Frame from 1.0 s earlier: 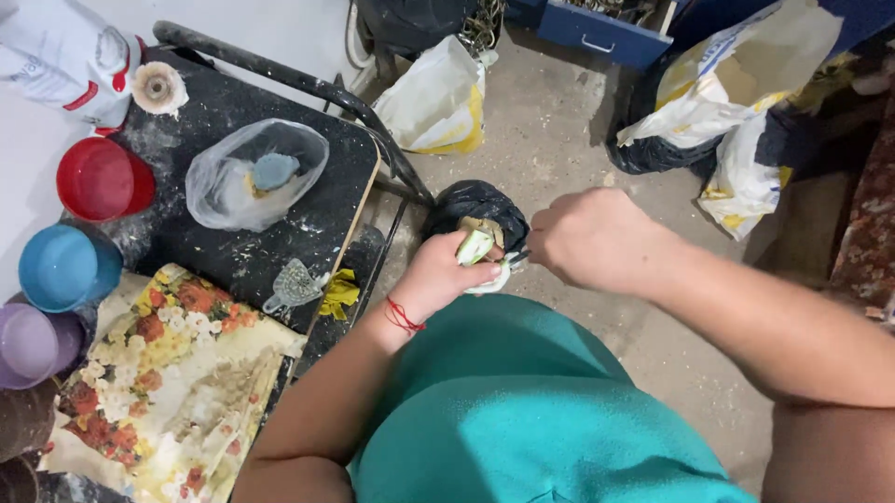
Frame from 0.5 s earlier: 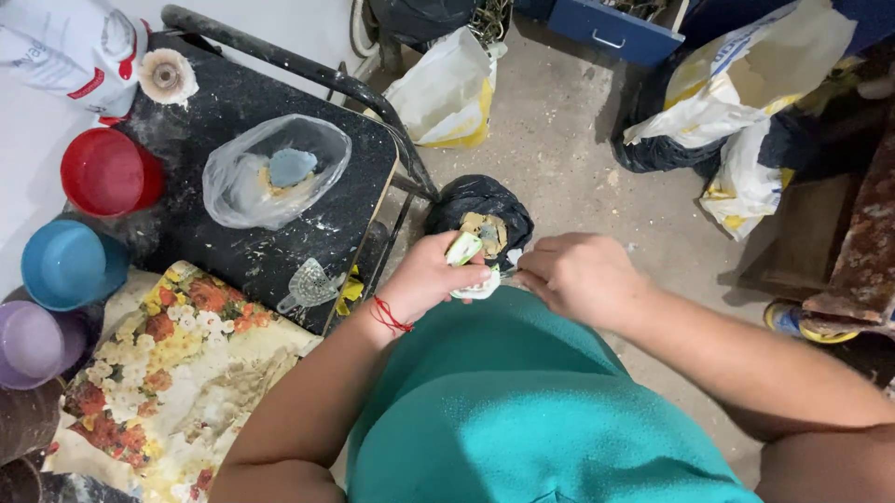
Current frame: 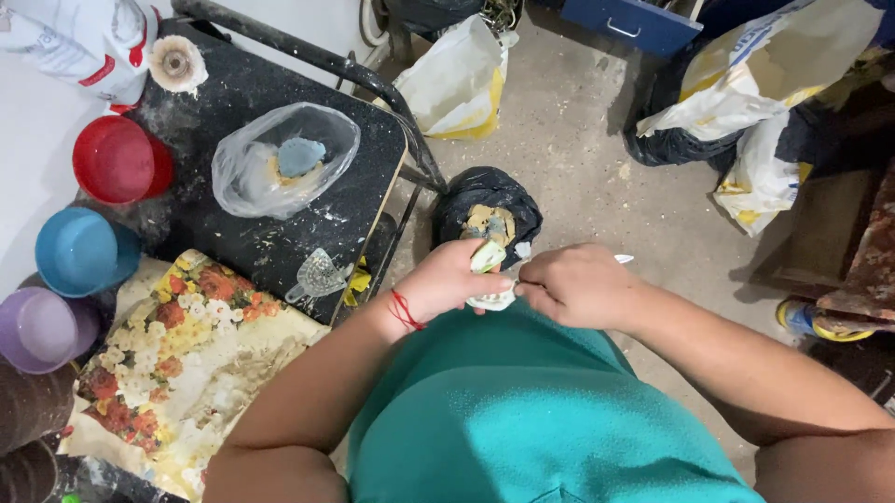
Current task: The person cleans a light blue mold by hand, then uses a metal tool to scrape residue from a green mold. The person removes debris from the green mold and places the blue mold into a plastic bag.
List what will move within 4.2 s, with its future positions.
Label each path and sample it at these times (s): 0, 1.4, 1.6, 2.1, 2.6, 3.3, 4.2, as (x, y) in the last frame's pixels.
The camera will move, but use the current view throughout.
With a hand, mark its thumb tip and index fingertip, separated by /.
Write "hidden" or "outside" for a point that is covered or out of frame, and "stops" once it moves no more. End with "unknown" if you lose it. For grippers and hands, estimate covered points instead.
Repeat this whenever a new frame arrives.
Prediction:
green dental impression tray mold: (488, 264) (463, 212) (458, 212) (484, 211) (528, 224) (526, 239) (526, 228)
thin metal scraping tool: (562, 271) (574, 228) (567, 223) (573, 213) (634, 227) (538, 260) (543, 254)
left hand: (511, 286)/(498, 279) (445, 185)/(460, 194) (447, 187)/(456, 189) (467, 186)/(483, 180) (533, 203)/(540, 193) (525, 217)/(545, 217) (492, 232)/(530, 196)
right hand: (516, 295)/(540, 294) (530, 238)/(560, 241) (522, 229)/(551, 229) (577, 220)/(576, 214) (598, 226)/(604, 223) (543, 261)/(554, 276) (513, 262)/(539, 288)

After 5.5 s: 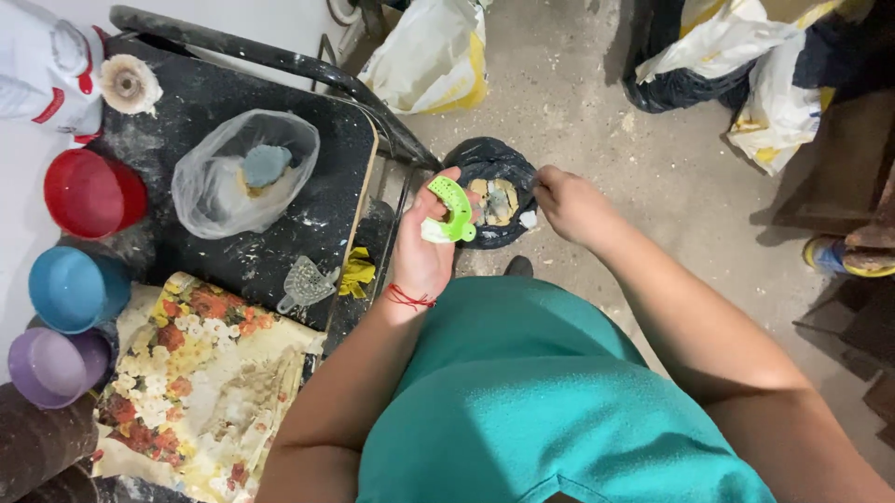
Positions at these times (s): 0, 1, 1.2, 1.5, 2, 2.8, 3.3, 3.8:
green dental impression tray mold: (452, 211) (474, 234) (474, 233) (477, 221) (476, 204) (474, 241) (398, 309) (324, 353)
thin metal scraping tool: hidden (489, 269) (484, 270) (492, 255) (504, 231) (510, 218) (335, 265) (269, 252)
left hand: (419, 198)/(456, 172) (447, 249)/(478, 201) (442, 243)/(480, 202) (442, 225)/(476, 189) (452, 218)/(478, 172) (500, 249)/(473, 233) (407, 317)/(392, 308) (322, 346)/(327, 359)
right hand: (532, 193)/(534, 187) (491, 268)/(517, 287) (485, 272)/(502, 296) (486, 258)/(505, 273) (503, 234)/(526, 253) (528, 232)/(511, 202) (373, 250)/(352, 242) (296, 340)/(254, 328)

